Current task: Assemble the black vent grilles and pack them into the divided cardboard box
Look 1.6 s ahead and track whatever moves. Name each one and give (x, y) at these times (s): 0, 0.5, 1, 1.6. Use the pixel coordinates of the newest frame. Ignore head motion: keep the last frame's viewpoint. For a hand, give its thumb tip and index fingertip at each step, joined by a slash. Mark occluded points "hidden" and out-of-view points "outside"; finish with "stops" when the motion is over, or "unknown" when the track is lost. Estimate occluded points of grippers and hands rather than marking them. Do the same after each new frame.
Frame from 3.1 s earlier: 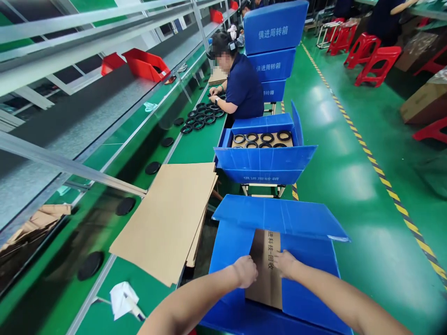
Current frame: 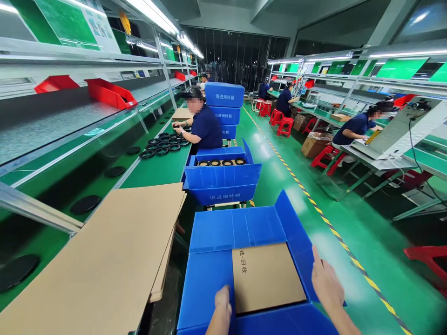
blue plastic flap box: (251, 274) (254, 257) (244, 236) (255, 242)
right hand: (319, 266)/(318, 246) (323, 263)/(325, 245) (304, 270)/(303, 249) (329, 270)/(324, 247)

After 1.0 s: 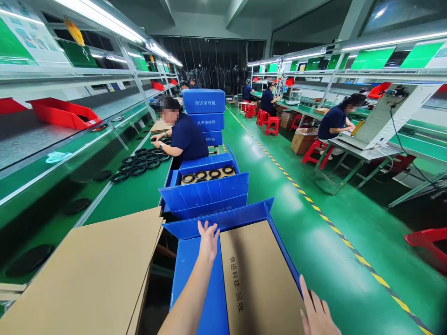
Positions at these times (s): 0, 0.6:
blue plastic flap box: (234, 274) (248, 278)
left hand: (215, 225)/(200, 221) (220, 237)/(203, 224)
right hand: (311, 307)/(305, 280) (340, 301)/(330, 270)

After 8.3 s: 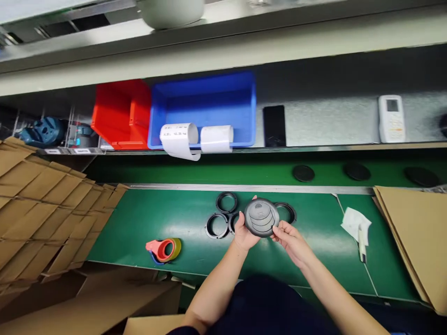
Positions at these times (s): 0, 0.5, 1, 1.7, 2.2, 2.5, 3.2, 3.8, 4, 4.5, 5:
black round vent grille: (261, 217) (306, 256) (319, 272) (302, 254) (278, 240) (280, 211) (293, 212) stops
black round vent grille: (303, 173) (303, 173) (303, 173) (303, 173) (303, 173) (303, 173) (291, 175) (265, 216) (271, 229) (266, 242) (261, 239)
left hand: (241, 210)/(257, 198) (284, 245)/(301, 227) (296, 259)/(315, 239) (270, 234)/(296, 227) (266, 227)/(280, 232) (250, 234)/(253, 234) (253, 226)/(255, 225) (254, 205)/(267, 199) (253, 217)/(267, 210) (246, 229)/(265, 218) (240, 224)/(259, 214)
right hand: (273, 228)/(278, 235) (337, 257)/(321, 247) (342, 263)/(317, 261) (330, 245)/(303, 234) (277, 254)/(276, 218) (274, 220)/(280, 198) (298, 166)/(300, 172) (293, 214)/(284, 214) (289, 223)/(277, 217) (288, 234)/(270, 232) (283, 230)/(265, 227)

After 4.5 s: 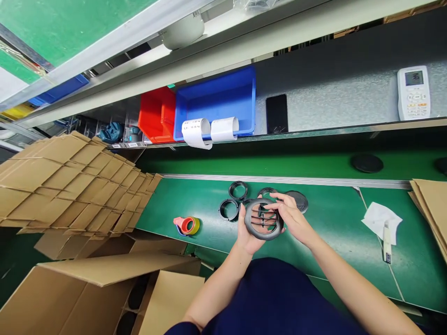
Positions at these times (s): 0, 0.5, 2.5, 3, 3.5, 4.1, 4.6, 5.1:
black round vent grille: (263, 219) (260, 216) (275, 199) stops
black round vent grille: (367, 163) (367, 163) (351, 168) (271, 192) (263, 216) (271, 230) (260, 225) (249, 213)
right hand: (279, 208)/(265, 208) (274, 205)/(261, 204) (361, 158)/(358, 160) (279, 194)/(281, 197) (274, 209)/(266, 207) (289, 212)/(273, 219) (267, 243)/(257, 222) (245, 231)/(245, 203)

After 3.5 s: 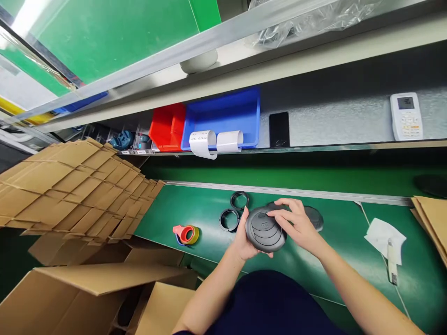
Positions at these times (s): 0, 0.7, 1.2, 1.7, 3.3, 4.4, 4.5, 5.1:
black round vent grille: (265, 229) (274, 247) (261, 238) (248, 224) (254, 225) stops
black round vent grille: (431, 184) (431, 184) (431, 184) (431, 184) (431, 184) (297, 242) (303, 243) (272, 250)
left hand: (247, 209)/(273, 218) (255, 218)/(280, 230) (250, 220)/(267, 231) (230, 227)/(241, 232) (280, 195)/(273, 197) (297, 234)/(312, 225) (301, 235)/(320, 231) (260, 236)/(274, 240)
right hand: (277, 222)/(268, 220) (291, 226)/(275, 232) (269, 257)/(260, 234) (246, 244)/(247, 215) (340, 173)/(345, 182) (336, 248)/(315, 240) (355, 251)/(325, 242) (270, 272)/(266, 238)

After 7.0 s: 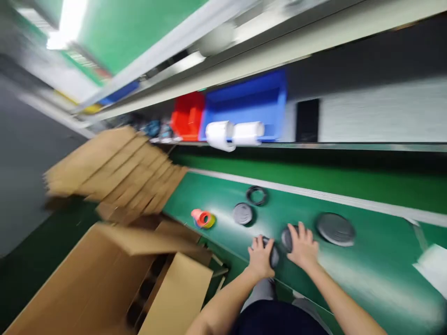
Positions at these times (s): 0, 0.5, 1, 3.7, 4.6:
black round vent grille: (335, 229) hidden hidden hidden (183, 258)
black round vent grille: (291, 240) (227, 269) (154, 302) (171, 277) (171, 277)
black round vent grille: (269, 251) (220, 282) (128, 328) (160, 302) (160, 302)
black round vent grille: (243, 214) (243, 214) hidden (140, 308) outside
black plastic vent ring: hidden (222, 279) hidden (142, 300) hidden
left hand: (274, 279)/(274, 241) (231, 306)/(207, 270) (136, 331)/(120, 322) (146, 314)/(127, 304) outside

